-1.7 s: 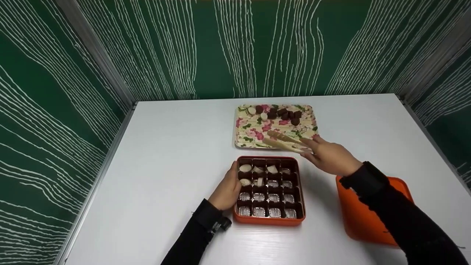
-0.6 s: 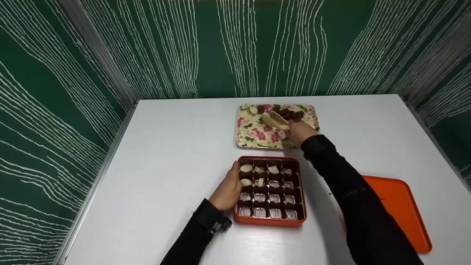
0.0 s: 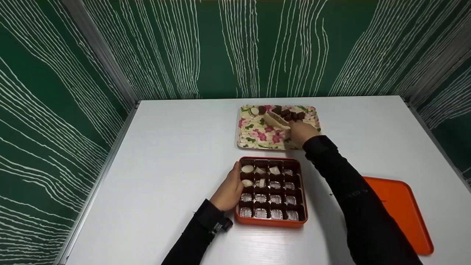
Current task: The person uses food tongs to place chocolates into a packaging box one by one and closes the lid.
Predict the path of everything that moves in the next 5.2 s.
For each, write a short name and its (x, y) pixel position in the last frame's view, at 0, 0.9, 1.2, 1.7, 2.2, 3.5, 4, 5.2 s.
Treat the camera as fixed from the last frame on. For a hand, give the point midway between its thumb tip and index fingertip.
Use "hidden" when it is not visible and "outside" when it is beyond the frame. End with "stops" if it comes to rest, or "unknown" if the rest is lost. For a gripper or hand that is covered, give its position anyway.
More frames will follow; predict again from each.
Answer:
cream food tongs: (281, 122) (297, 154) (301, 176) (301, 180) (297, 157) (271, 120) (263, 119) (294, 130)
white chocolate piece: (267, 116) (270, 151) (274, 173) (275, 181) (275, 185) stops
oval white chocolate: (255, 111) (255, 111) (255, 111) (255, 111) (255, 111) (255, 111) (250, 110) (269, 121)
right hand: (297, 128) (319, 155) (328, 178) (325, 182) (319, 160) (289, 130) (282, 130) (314, 136)

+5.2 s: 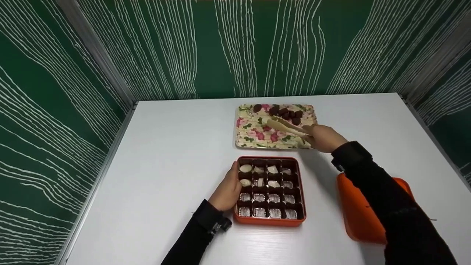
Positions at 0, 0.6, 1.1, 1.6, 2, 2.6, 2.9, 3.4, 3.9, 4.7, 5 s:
cream food tongs: (291, 129) (320, 166) (330, 182) (328, 168) (319, 138) (316, 127) (313, 128) (309, 127) (310, 129) (291, 159) (280, 184)
oval white chocolate: (266, 120) (284, 160) (291, 179) (289, 184) stops
dark chocolate piece: (296, 121) (296, 121) (296, 121) (296, 121) (296, 121) (296, 121) (296, 121) (294, 119) (292, 119) (260, 155) (249, 185)
right hand: (311, 134) (349, 170) (358, 186) (353, 173) (344, 145) (338, 134) (335, 135) (330, 134) (331, 136) (316, 160) (304, 181)

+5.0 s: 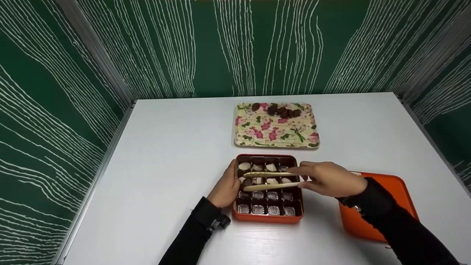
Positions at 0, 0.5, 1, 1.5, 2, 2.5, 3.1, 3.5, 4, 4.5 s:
cream food tongs: (278, 181) (277, 186) (276, 184) (299, 133) (317, 118) (309, 119) (311, 120) (304, 132) (291, 175) (288, 189)
dark chocolate piece: (247, 183) (245, 188) (243, 194) stops
dark chocolate piece: (297, 113) (297, 113) (297, 113) (297, 113) (297, 113) (296, 112) (296, 109) (283, 121) (262, 171) (259, 188)
right hand: (302, 178) (298, 183) (297, 182) (324, 139) (337, 125) (327, 127) (331, 128) (329, 139) (318, 176) (313, 188)

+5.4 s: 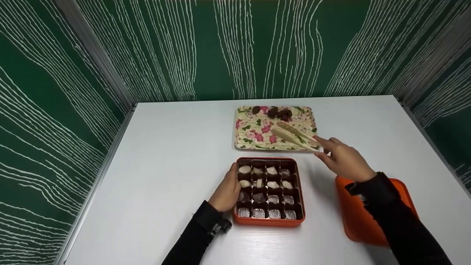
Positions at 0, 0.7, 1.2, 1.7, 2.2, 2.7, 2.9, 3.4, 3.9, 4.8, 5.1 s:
cream food tongs: (298, 138) (299, 127) (298, 125) (298, 127) (308, 158) (307, 189) (306, 194) (305, 188) (301, 136) (306, 121) (303, 121)
dark chocolate piece: (285, 118) (285, 118) (284, 116) (282, 117) (278, 151) (276, 188) (275, 194) (274, 198) stops
right hand: (325, 145) (320, 132) (317, 131) (322, 134) (337, 164) (336, 191) (335, 195) (332, 190) (327, 142) (324, 129) (320, 128)

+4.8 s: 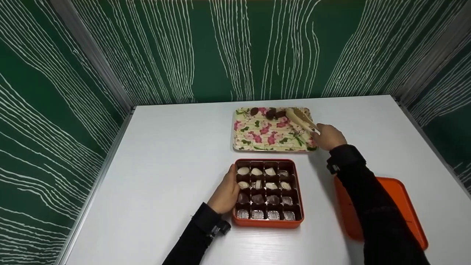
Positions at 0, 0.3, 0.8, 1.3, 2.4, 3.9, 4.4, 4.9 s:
cream food tongs: (304, 121) (301, 122) (305, 123) (314, 133) (326, 196) (293, 123) (288, 120) (293, 120)
dark chocolate piece: (288, 113) (288, 113) (288, 112) (287, 124) (287, 199) stops
right hand: (321, 129) (318, 129) (324, 131) (338, 139) (356, 202) (313, 129) (307, 133) (311, 133)

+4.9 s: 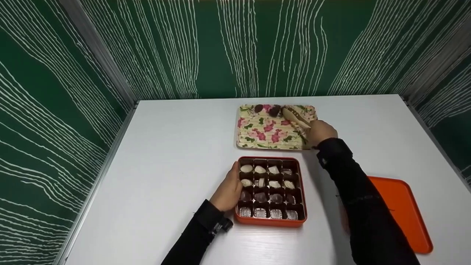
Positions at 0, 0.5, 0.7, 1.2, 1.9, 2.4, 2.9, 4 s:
cream food tongs: (298, 119) (296, 118) (297, 118) (297, 119) (280, 194) (278, 202) (279, 172) (287, 120)
dark chocolate piece: (285, 110) (284, 110) (284, 110) (275, 108) (247, 198) (246, 209) stops
right hand: (316, 131) (314, 129) (316, 127) (320, 126) (303, 189) (298, 197) (305, 170) (306, 125)

